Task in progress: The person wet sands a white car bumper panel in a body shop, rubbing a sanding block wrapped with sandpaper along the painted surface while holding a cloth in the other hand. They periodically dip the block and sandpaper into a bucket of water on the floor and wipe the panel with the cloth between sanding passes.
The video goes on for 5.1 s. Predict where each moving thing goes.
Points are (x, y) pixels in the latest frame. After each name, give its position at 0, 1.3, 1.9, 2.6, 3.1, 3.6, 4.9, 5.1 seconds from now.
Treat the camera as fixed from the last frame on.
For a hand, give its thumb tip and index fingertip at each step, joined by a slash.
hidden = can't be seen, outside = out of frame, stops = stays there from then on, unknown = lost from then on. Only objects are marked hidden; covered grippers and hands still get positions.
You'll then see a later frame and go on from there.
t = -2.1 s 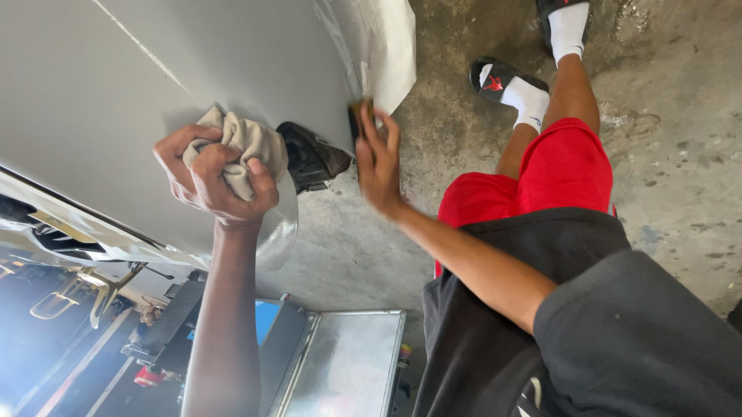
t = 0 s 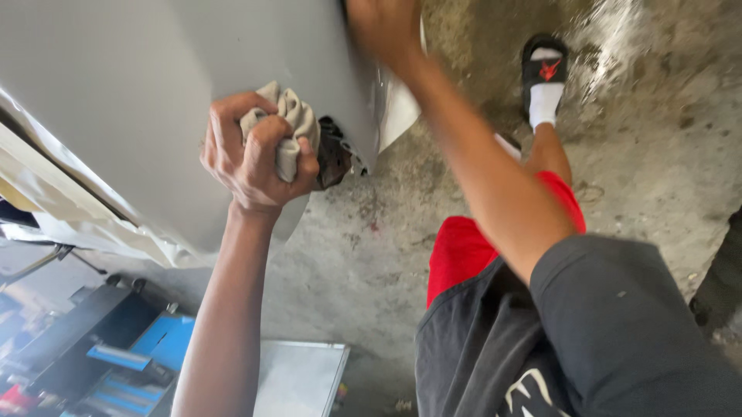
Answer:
sanding block wrapped in sandpaper: hidden (337, 51) (352, 82) (381, 95) outside outside (361, 69) (368, 70)
crumpled beige cloth: (282, 127) (300, 125) (301, 124) (298, 184) hidden hidden (301, 115) (304, 120)
left hand: (301, 134)/(284, 126) (317, 133)/(299, 122) (317, 128)/(302, 118) (303, 182)/(288, 178) unknown
right hand: (350, 14)/(353, 3) (335, 63)/(320, 13) (350, 96)/(342, 42) (379, 112)/(363, 67) outside outside (358, 90)/(361, 44) (365, 85)/(368, 42)

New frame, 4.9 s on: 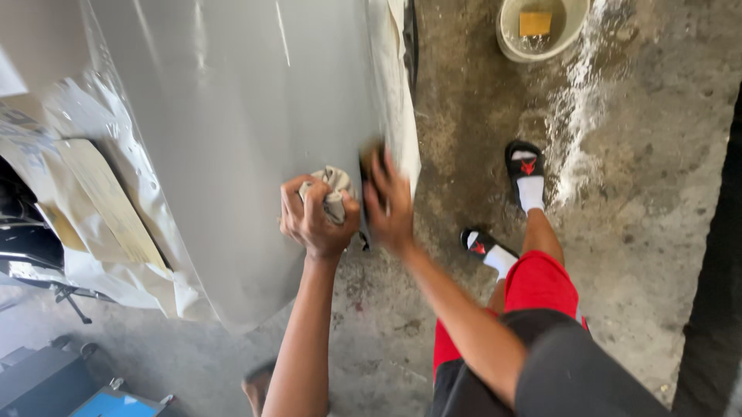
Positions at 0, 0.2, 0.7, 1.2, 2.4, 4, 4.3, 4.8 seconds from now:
sanding block wrapped in sandpaper: (372, 168) (377, 169) (381, 193) (381, 161) (471, 104) (376, 119) (351, 171) (371, 200)
crumpled beige cloth: (328, 193) (330, 197) (331, 199) (327, 196) (510, 146) (362, 202) (271, 208) (279, 200)
left hand: (341, 191)/(327, 189) (340, 193)/(328, 191) (340, 196)/(328, 195) (331, 191)/(318, 190) (465, 124)/(474, 110) (378, 149)/(360, 156) (272, 203)/(258, 187) (290, 202)/(276, 186)
right hand: (368, 182)/(375, 152) (373, 179)/(379, 151) (374, 194)/(379, 165) (381, 178)/(385, 147) (535, 272)/(493, 314) (394, 135)/(392, 101) (349, 190)/(355, 165) (363, 229)/(372, 205)

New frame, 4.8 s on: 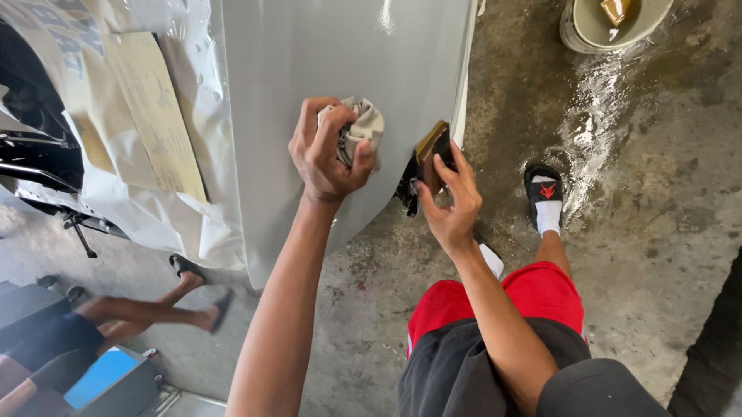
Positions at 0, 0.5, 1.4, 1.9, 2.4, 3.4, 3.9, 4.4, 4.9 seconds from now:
sanding block wrapped in sandpaper: (434, 156) (434, 40) (438, 138) (446, 64) (444, 73) (440, 89) (437, 174) (446, 100) (441, 109)
crumpled beige cloth: (356, 130) (356, 130) (366, 127) (357, 136) (354, 141) (348, 146) (347, 148) (344, 150) (341, 153)
left hand: (371, 132)/(352, 115) (369, 134)/(352, 119) (384, 133)/(362, 117) (371, 145)/(355, 124) (365, 145)/(346, 126) (359, 153)/(338, 131) (356, 157)/(334, 134) (351, 158)/(325, 136) (345, 161)/(318, 141)
right hand: (418, 187)/(434, 161) (438, 22)/(438, 29) (425, 154)/(435, 121) (446, 100)/(451, 64) (445, 16)/(452, 20) (434, 119)/(450, 90) (434, 162)/(449, 133) (439, 120)/(453, 95) (443, 72)/(444, 62)

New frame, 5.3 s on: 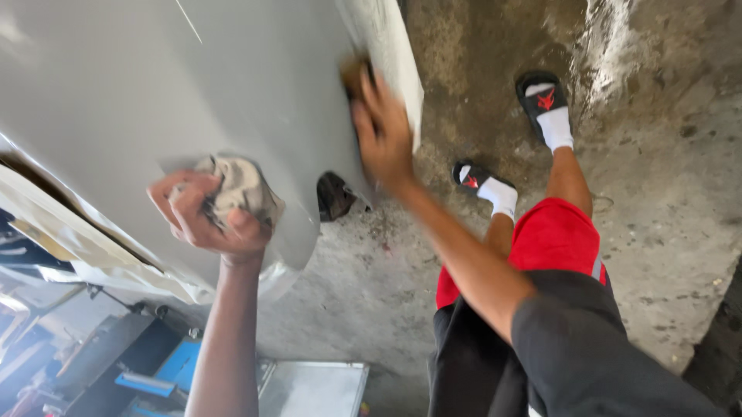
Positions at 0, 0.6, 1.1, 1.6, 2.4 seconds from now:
sanding block wrapped in sandpaper: (358, 81) (355, 76) (372, 149) (376, 148) (382, 167)
left hand: (235, 206)/(212, 184) (223, 192)/(203, 168) stops
right hand: (357, 114)/(364, 81) (355, 97)/(362, 77) (367, 167)/(376, 141) (370, 178)/(381, 151) (375, 188)/(383, 165)

